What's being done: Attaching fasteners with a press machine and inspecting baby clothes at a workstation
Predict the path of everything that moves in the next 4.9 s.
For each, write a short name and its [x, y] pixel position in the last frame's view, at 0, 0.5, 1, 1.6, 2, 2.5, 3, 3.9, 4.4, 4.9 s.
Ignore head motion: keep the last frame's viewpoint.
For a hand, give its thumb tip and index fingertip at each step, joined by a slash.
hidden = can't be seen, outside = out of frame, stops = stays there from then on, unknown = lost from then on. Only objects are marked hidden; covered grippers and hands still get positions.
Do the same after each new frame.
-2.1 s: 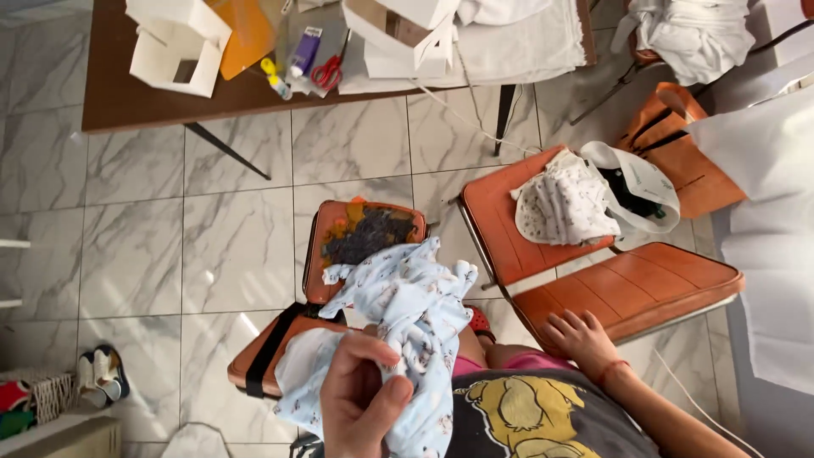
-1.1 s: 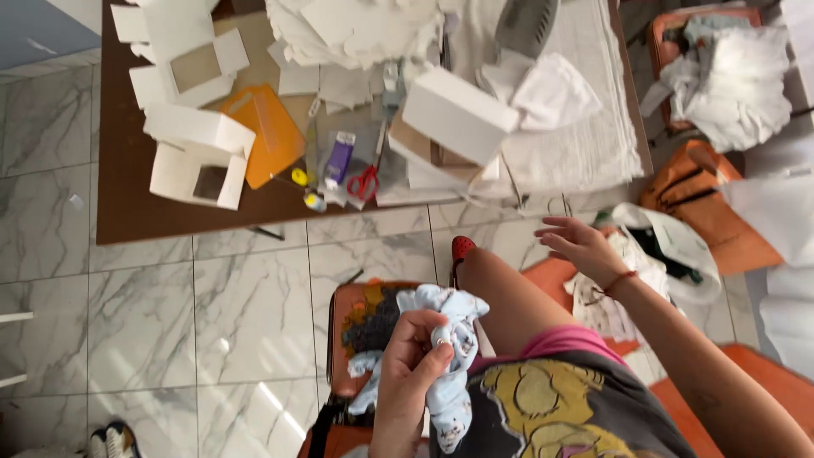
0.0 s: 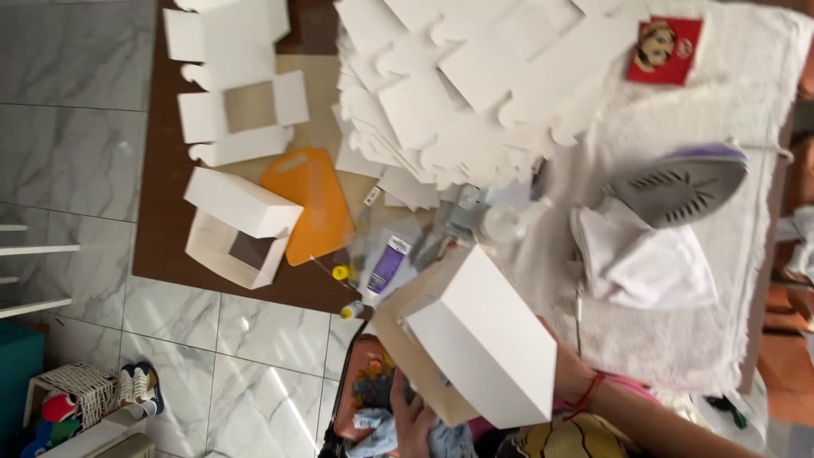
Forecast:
light blue printed baby garment: [448, 440] [438, 370] [459, 376] [478, 374] [489, 371] [499, 357] [500, 351] [538, 380] [525, 370] [527, 369]
white cardboard box with raised lid: [468, 337] [343, 159] [308, 176] stops
white window box with baby clothes: hidden [394, 216] [381, 203] stops
small white-handled screwdriver: hidden hidden hidden hidden [571, 329] [591, 378] [577, 346] [595, 339] [566, 397] [564, 398]
left hand: [439, 394]/[401, 366] [440, 388]/[430, 387] [457, 387]/[452, 361] [484, 391]/[477, 367] [507, 395]/[496, 370] [537, 381]/[530, 366] [540, 391]/[532, 366] [544, 403]/[539, 414] [540, 386]/[535, 386] [538, 386]/[535, 396]
right hand: [508, 329]/[508, 306] [399, 226]/[409, 213] [471, 255]/[464, 240] [499, 263]/[490, 249] [578, 351]/[567, 339] [547, 386]/[540, 361] [538, 391]/[540, 363] [597, 366]/[583, 337] [590, 431]/[579, 393] [582, 434]/[565, 388]

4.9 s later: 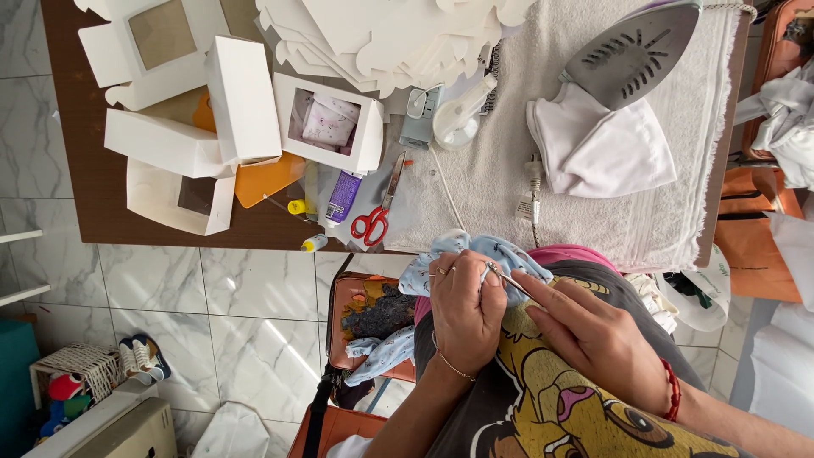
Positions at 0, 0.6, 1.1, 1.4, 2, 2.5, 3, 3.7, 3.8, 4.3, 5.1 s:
light blue printed baby garment: [477, 261] [473, 259] [472, 259] [472, 258] [486, 251] [482, 245] [482, 240] [474, 248] [474, 248] [482, 243] [336, 209]
small white-handled screwdriver: [515, 285] [515, 284] [517, 282] [516, 278] [568, 228] [552, 255] [538, 263] [536, 273] [538, 267] [578, 225] [662, 203]
left hand: [488, 275]/[487, 287] [486, 270]/[483, 280] [484, 270]/[483, 278] [488, 266]/[484, 276] [491, 265]/[493, 279] [513, 280]/[499, 269] [515, 284]/[498, 278] [507, 291]/[508, 303] [508, 291]/[508, 305] [497, 272]/[495, 281] [427, 176]/[408, 152]
right hand: [534, 316]/[516, 275] [526, 316]/[512, 280] [525, 308]/[507, 276] [527, 300]/[506, 293] [568, 246]/[552, 260] [514, 278]/[514, 258] [512, 285]/[512, 268] [513, 295]/[512, 288] [518, 294]/[516, 287] [554, 241]/[557, 236] [655, 210]/[662, 196]

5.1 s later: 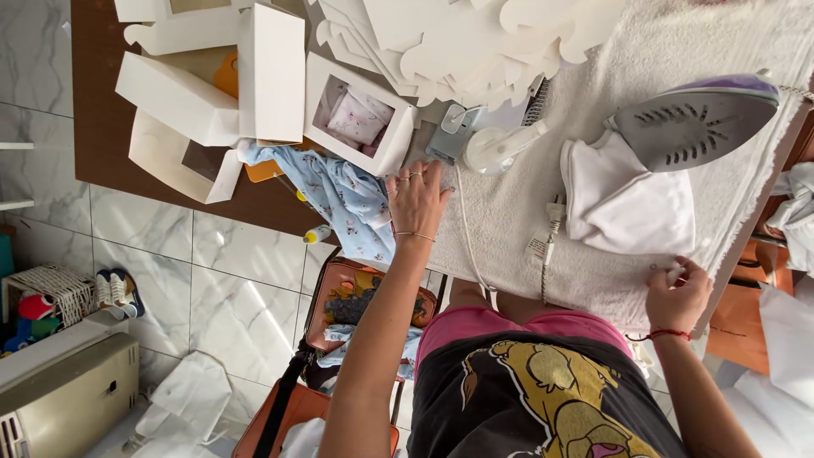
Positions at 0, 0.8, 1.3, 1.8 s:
small white-handled screwdriver: [675, 272] [641, 267] hidden hidden
left hand: [447, 192]/[434, 165] [412, 197]/[414, 181] [411, 320]/[407, 304] outside
right hand: [666, 275]/[676, 263] [431, 185]/[422, 180] [414, 180]/[422, 182] [506, 186]/[493, 177]

